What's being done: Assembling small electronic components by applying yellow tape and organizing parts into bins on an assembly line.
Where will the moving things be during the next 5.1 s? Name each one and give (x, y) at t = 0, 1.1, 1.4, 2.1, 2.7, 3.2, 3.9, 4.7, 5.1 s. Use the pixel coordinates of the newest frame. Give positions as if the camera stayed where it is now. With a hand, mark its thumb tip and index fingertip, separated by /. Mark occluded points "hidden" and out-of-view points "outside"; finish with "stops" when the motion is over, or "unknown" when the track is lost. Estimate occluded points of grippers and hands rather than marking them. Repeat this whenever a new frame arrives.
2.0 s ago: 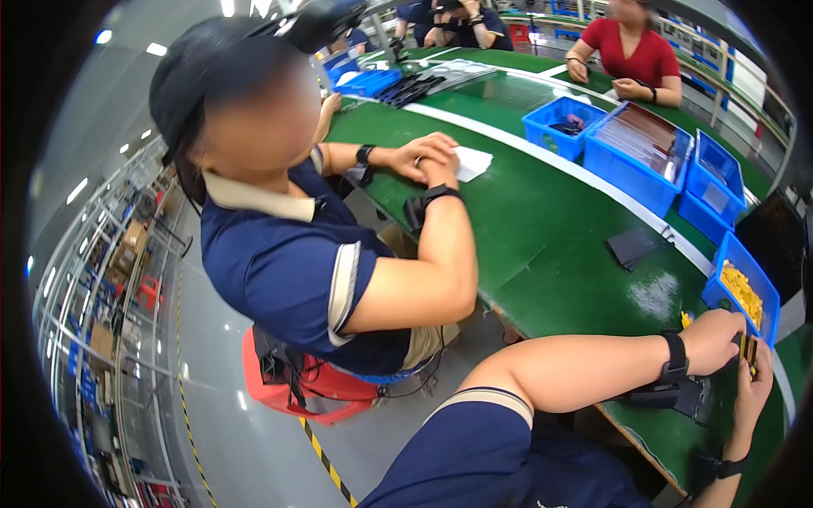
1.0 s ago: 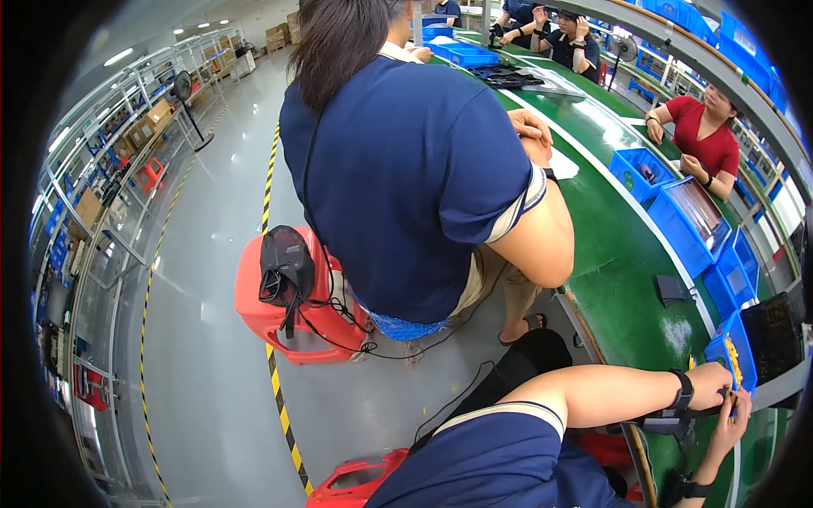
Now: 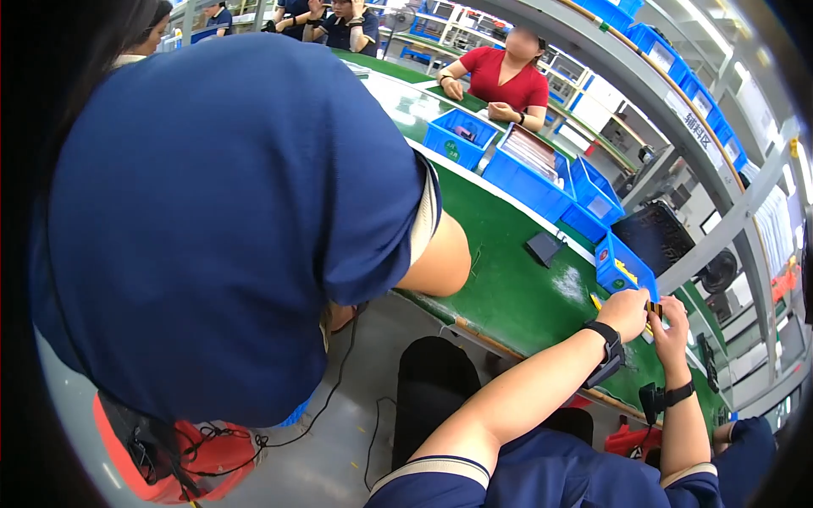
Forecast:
black battery with flex cable: (652, 311) (649, 315) (645, 316) (636, 320) (641, 323) (678, 302) (664, 307) (663, 312) (659, 314)
yellow tape strip: (654, 309) (652, 312) (650, 310) (641, 307) (641, 308) (667, 293) (646, 296) (644, 300) (641, 303)
left hand: (644, 313)/(642, 304) (642, 313)/(643, 304) (642, 311)/(641, 302) (637, 313)/(632, 301) (633, 314)/(632, 301) (657, 300)/(661, 283) (640, 306)/(638, 296) (638, 313)/(638, 300) (638, 316)/(637, 302)
right hand: (653, 315)/(657, 309) (652, 321)/(656, 314) (652, 320)/(658, 313) (668, 315)/(674, 314) (650, 326)/(654, 324) (681, 305)/(687, 303) (654, 310)/(663, 300) (650, 315)/(660, 304) (647, 313)/(654, 307)

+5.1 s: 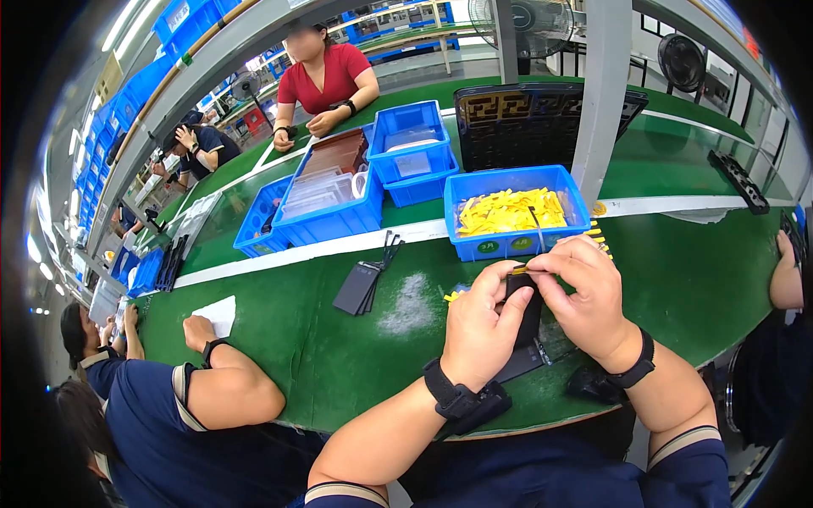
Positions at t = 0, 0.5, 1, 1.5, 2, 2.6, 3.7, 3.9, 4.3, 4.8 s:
black battery with flex cable: (522, 305) (518, 295) (518, 301) (519, 295) (410, 249) (359, 289) stops
black battery with flex cable: (521, 362) (521, 362) (521, 362) (521, 362) (521, 362) (521, 362) (527, 349) (529, 350) (508, 315) (509, 315)
yellow tape strip: (518, 271) (524, 268) (519, 265) (521, 266) (518, 282) (519, 292) (527, 266) (525, 275) (523, 287) (521, 287)
left hand: (526, 290)/(517, 267) (522, 288)/(515, 264) (522, 285)/(513, 263) (522, 287)/(513, 265) (405, 240)/(401, 230) (507, 297)/(512, 273) (525, 362)/(517, 328) (527, 364)/(521, 333) (510, 297)/(511, 284) (511, 296)/(512, 284)
right hand: (539, 276)/(541, 265) (543, 274)/(546, 264) (540, 274)/(540, 263) (543, 270)/(545, 261) (535, 286)/(538, 282) (523, 307)/(531, 298) (540, 269)/(534, 259) (536, 276)/(530, 265) (533, 279)/(531, 272) (535, 278)/(533, 274)

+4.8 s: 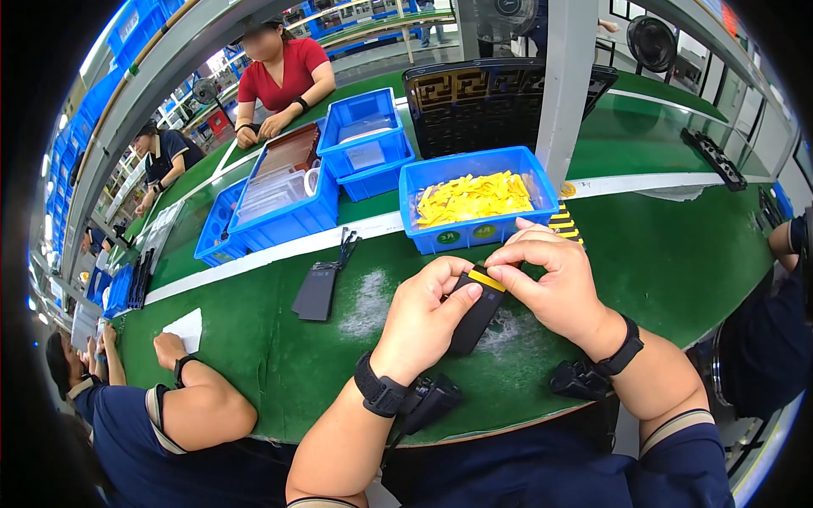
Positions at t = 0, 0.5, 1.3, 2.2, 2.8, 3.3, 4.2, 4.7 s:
yellow tape strip: (485, 279) (475, 271) (477, 269) (476, 265) stops
left hand: (475, 290)/(475, 276) (467, 290)/(463, 267) (472, 284)/(466, 256) (481, 290)/(472, 265) (481, 283)/(470, 259) (465, 278)/(461, 255) (464, 278)/(461, 256) unknown
right hand: (499, 269)/(497, 265) (500, 275)/(504, 266) (501, 279)/(503, 271) (499, 275)/(500, 264) (498, 277)/(498, 263) (511, 257)/(509, 248) stops

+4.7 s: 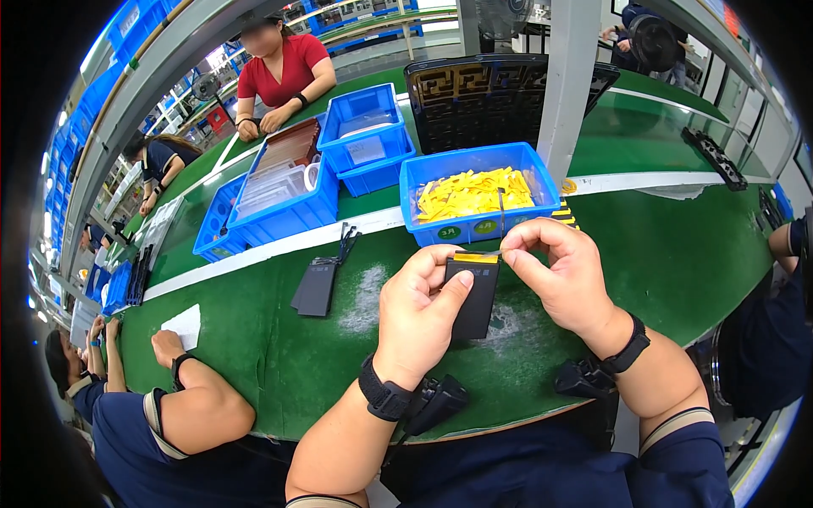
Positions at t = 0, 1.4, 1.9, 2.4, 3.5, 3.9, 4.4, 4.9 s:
black battery with flex cable: hidden (469, 294) (468, 282) hidden (313, 286) stops
small pile of yellow tape backings: hidden hidden hidden (427, 294) (433, 295) (431, 294) (430, 295) (431, 192)
right hand: (509, 254)/(509, 248) (506, 260)/(507, 255) (505, 276)/(510, 272) (496, 267)/(500, 266) (486, 285)/(491, 280) (485, 294)/(489, 286) (482, 301)/(486, 295) (475, 323)/(475, 316)

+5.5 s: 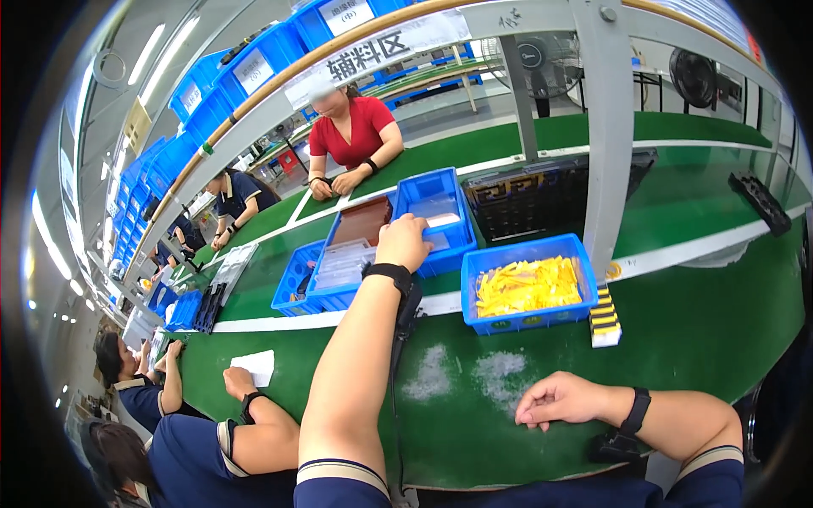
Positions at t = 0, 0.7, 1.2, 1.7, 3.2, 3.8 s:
small blue bin with white label: (432, 212) (362, 210) (358, 215) stops
smartphone with pink case: hidden (441, 234) (439, 251) (446, 247) stops
left hand: (427, 244)/(424, 228) (367, 230)/(364, 218) (443, 230)/(435, 228) (461, 214)/(454, 208) (441, 216)/(435, 213) (462, 211)/(458, 204)

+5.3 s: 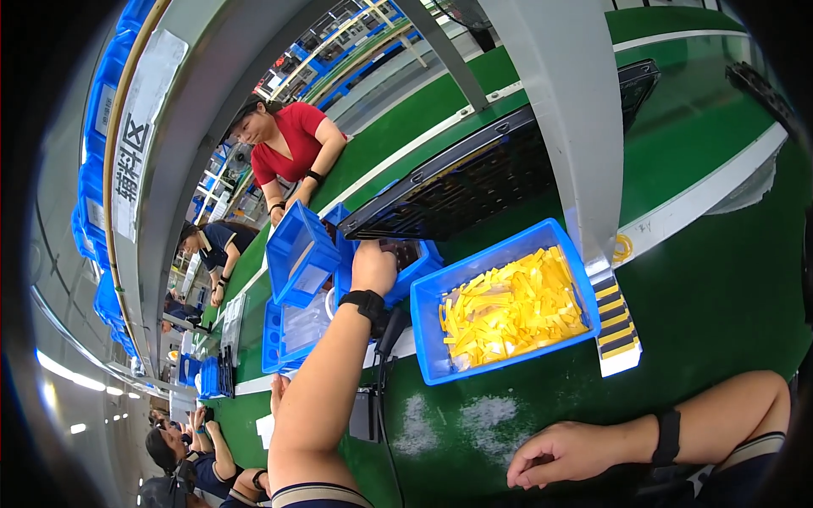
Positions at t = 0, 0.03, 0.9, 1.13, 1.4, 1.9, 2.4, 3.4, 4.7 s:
smartphone with pink case: (403, 253) (403, 253) (404, 251) (404, 251) (403, 251) (404, 251) (403, 250) (402, 251) (498, 295)
left hand: (387, 254)/(388, 229) (386, 253)/(388, 229) (388, 245)/(390, 240) (390, 247)/(394, 242) (384, 252)/(389, 247) (387, 251)/(388, 244) (388, 250)/(391, 240) (390, 252)/(392, 241) (551, 448)/(557, 405)
right hand: (523, 485)/(512, 485) (522, 485)/(512, 485) (522, 485)/(512, 485) (523, 484)/(514, 484) (523, 484)/(514, 485) (523, 485)/(514, 485) (522, 484)/(513, 484) (524, 484)/(514, 485) (591, 372)/(587, 367)

